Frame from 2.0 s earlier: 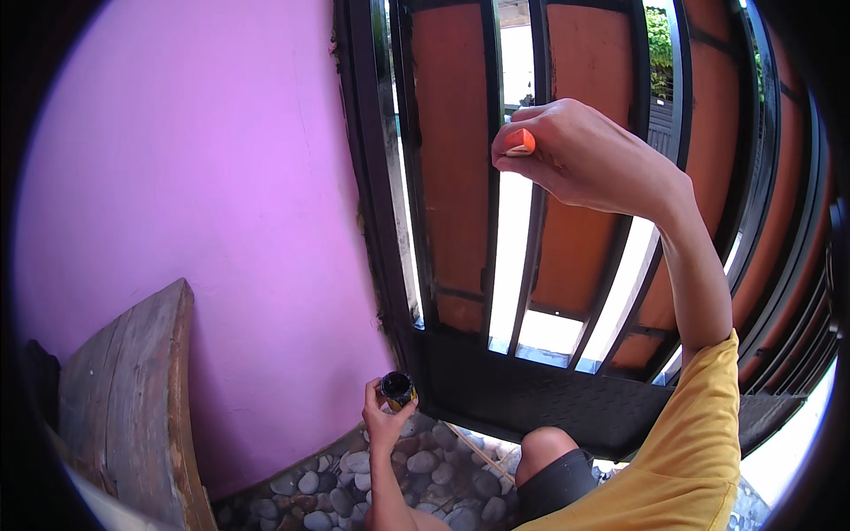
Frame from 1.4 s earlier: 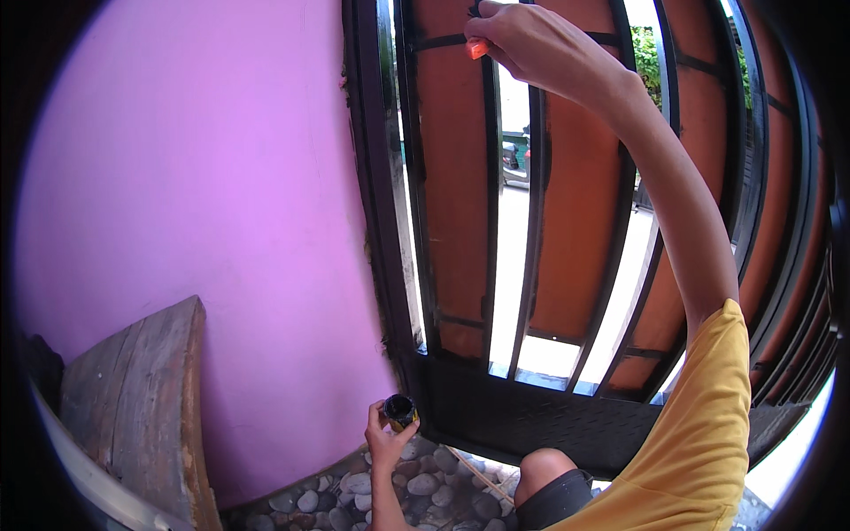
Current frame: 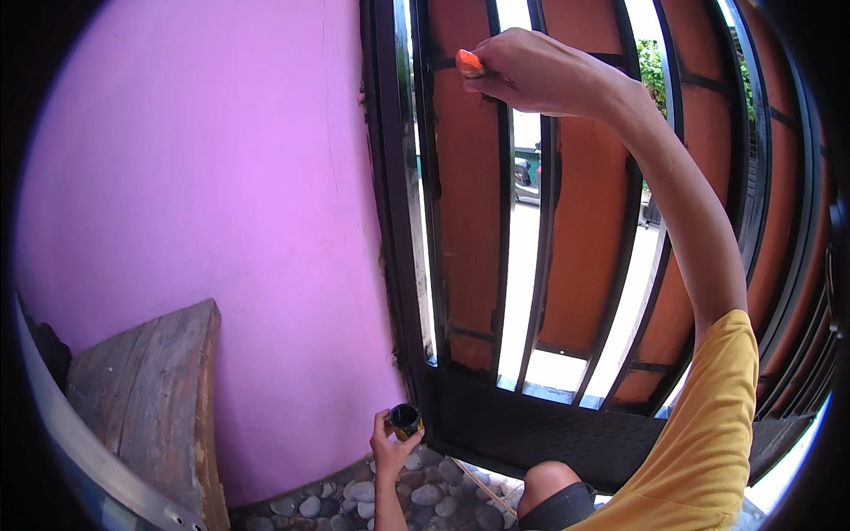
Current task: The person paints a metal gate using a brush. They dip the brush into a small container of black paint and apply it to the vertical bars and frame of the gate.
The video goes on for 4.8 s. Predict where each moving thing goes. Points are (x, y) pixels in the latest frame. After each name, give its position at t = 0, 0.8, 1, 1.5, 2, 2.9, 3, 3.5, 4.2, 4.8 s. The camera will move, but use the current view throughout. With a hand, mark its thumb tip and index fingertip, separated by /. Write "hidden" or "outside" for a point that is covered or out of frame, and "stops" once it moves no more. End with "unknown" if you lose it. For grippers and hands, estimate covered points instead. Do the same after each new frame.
orange-tipped paintbrush: (473, 64) (549, 105) (570, 92) (544, 322) (548, 307) (515, 412) (527, 393) (581, 371) (583, 400) (564, 353)
small can of black paint: (405, 422) (405, 422) (405, 421) (399, 423) (398, 421) (404, 420) (405, 422) (412, 421) (432, 427) (434, 425)
left hand: (422, 429)/(396, 413) (422, 431)/(397, 414) (422, 431)/(398, 412) (416, 434)/(393, 414) (414, 431)/(391, 412) (420, 431)/(396, 411) (421, 434)/(396, 412) (427, 433)/(404, 411) (446, 439)/(427, 416) (447, 437)/(426, 412)
right hand: (469, 87)/(500, 85) (541, 110)/(538, 105) (563, 97)/(554, 94) (547, 334)/(536, 317) (546, 331)/(535, 310) (519, 417)/(508, 400) (526, 405)/(516, 386) (582, 396)/(580, 380) (572, 402)/(573, 401) (559, 366)/(565, 360)

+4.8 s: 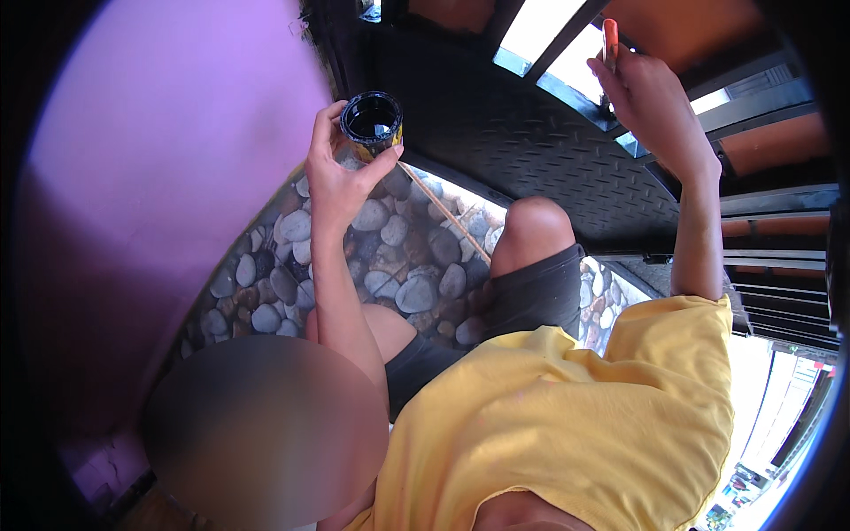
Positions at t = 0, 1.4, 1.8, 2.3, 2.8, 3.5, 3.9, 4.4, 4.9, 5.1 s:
orange-tipped paintbrush: (610, 56) (615, 75) (613, 93) (635, 95) (636, 72) (629, 78) (615, 97) (590, 90) (621, 95) (644, 122)
small can of black paint: (373, 126) (355, 128) (358, 128) (356, 127) (357, 126) (360, 125) (347, 132) stops
left hand: (396, 147)/(359, 106) (383, 145)/(345, 108) (384, 144)/(347, 109) (382, 145)/(345, 109) (382, 144)/(344, 108) (385, 146)/(348, 109) (376, 153)/(339, 115) (365, 150)/(328, 116) stops
right hand: (597, 70)/(605, 66) (612, 63)/(602, 72) (586, 81)/(585, 83) (617, 83)/(614, 91) (619, 62)/(620, 72) (613, 69)/(622, 76) (603, 89)/(606, 93) (584, 81)/(573, 91) (619, 85)/(596, 79) (640, 106)/(625, 100)

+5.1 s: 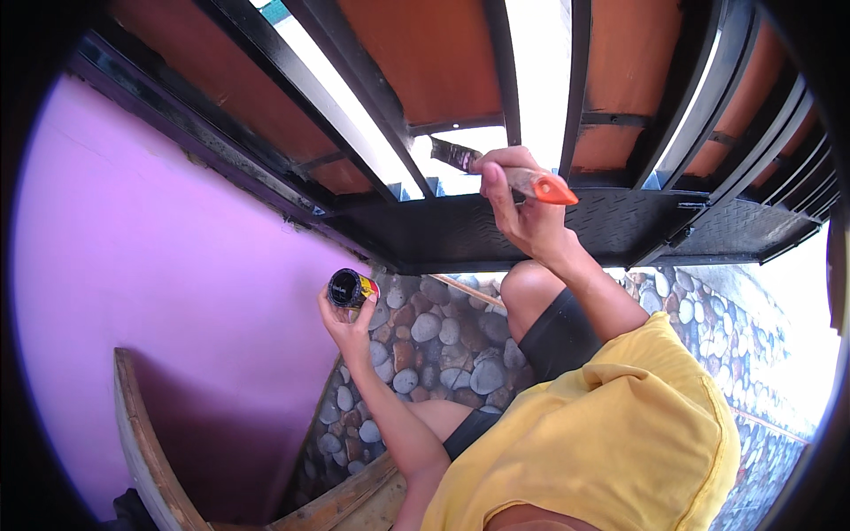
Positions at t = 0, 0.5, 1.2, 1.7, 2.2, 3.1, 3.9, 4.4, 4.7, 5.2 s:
orange-tipped paintbrush: (505, 173) (420, 202) (370, 248) (361, 241) (389, 214) (409, 245) (411, 251) (247, 109) (218, 99) (214, 91)
small can of black paint: (351, 289) (378, 282) (393, 276) (388, 273) (381, 276) (383, 276) (373, 279) stops
left hand: (373, 295)/(340, 280) (401, 291)/(366, 270) (415, 285)/(381, 261) (411, 284)/(376, 263) (404, 283)/(365, 265) (406, 284)/(369, 266) (396, 283)/(360, 269) (384, 287)/(352, 276) (386, 288)/(353, 275) unknown
right hand: (485, 167)/(480, 168) (393, 213)/(398, 217) (358, 251)/(368, 239) (346, 246)/(356, 236) (391, 182)/(390, 204) (423, 254)/(400, 253) (417, 258)/(402, 256) (236, 118)/(226, 88) (210, 105)/(203, 80) (210, 101)/(195, 76)

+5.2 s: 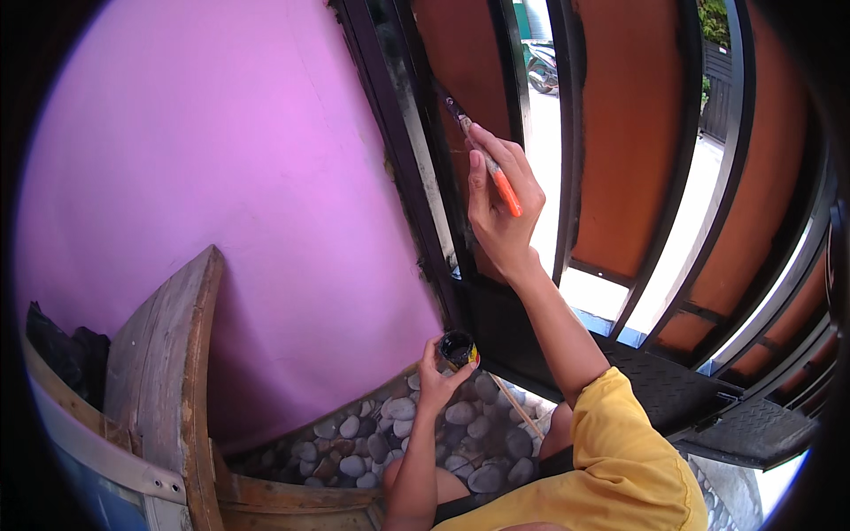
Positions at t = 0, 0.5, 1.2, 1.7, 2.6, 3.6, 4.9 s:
orange-tipped paintbrush: (479, 149) (491, 196) (480, 167) (480, 172) (499, 275) (500, 278) (503, 288)
right hand: (470, 153)/(475, 128) (491, 208)/(488, 186) (479, 177)/(477, 154) (479, 184)/(479, 164) (496, 270)/(493, 256) (499, 277)/(492, 266) (500, 291)/(496, 281)

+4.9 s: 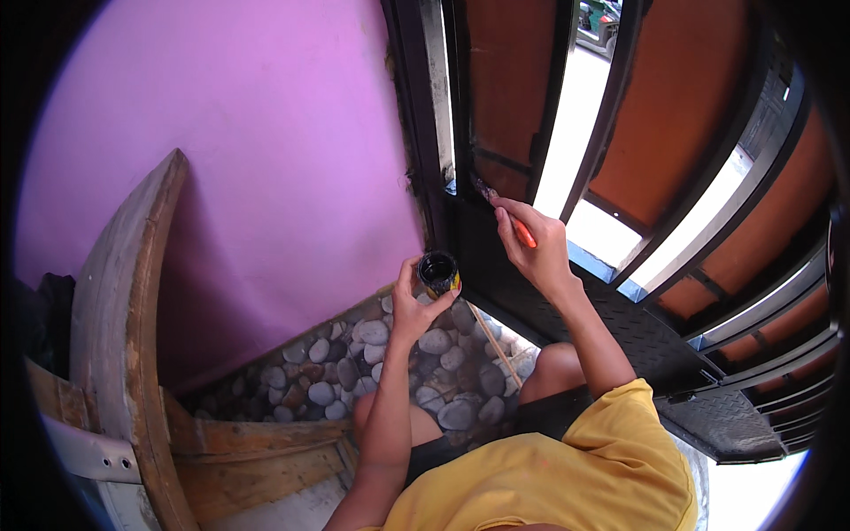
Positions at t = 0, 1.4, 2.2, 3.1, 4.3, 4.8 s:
orange-tipped paintbrush: (503, 210) (511, 209) (495, 202) (502, 222) (538, 216) (547, 138)
small can of black paint: (438, 273) (437, 273) (436, 273) (432, 273) (426, 269) (424, 264)
left hand: (456, 289)/(431, 259) (453, 291)/(429, 259) (453, 288)/(429, 259) (448, 287)/(426, 257) (445, 286)/(419, 255) (441, 283)/(416, 253)
right hand: (500, 213)/(497, 201) (504, 208)/(504, 194) (490, 207)/(486, 191) (494, 223)/(493, 217) (533, 215)/(530, 204) (573, 150)/(553, 131)

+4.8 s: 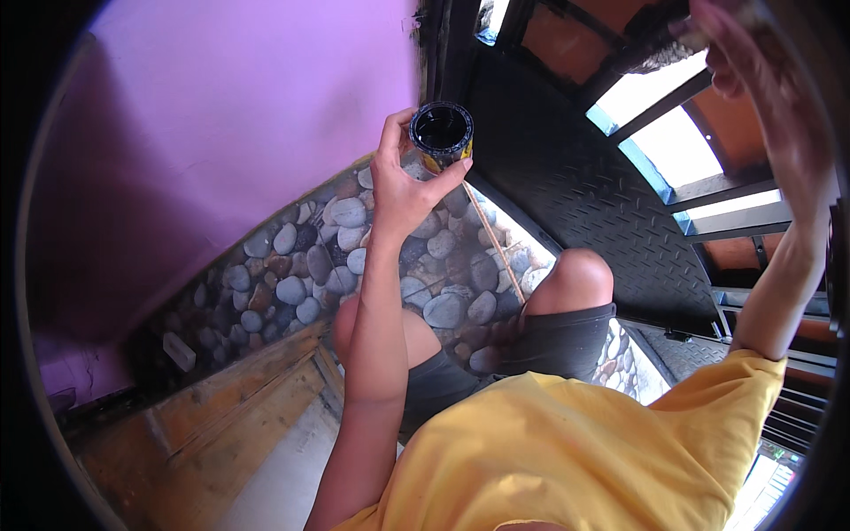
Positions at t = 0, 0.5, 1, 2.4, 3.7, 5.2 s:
orange-tipped paintbrush: (691, 33) outside outside outside outside (766, 78)
right hand: (720, 66)/(701, 30) outside outside outside outside (771, 69)/(767, 52)

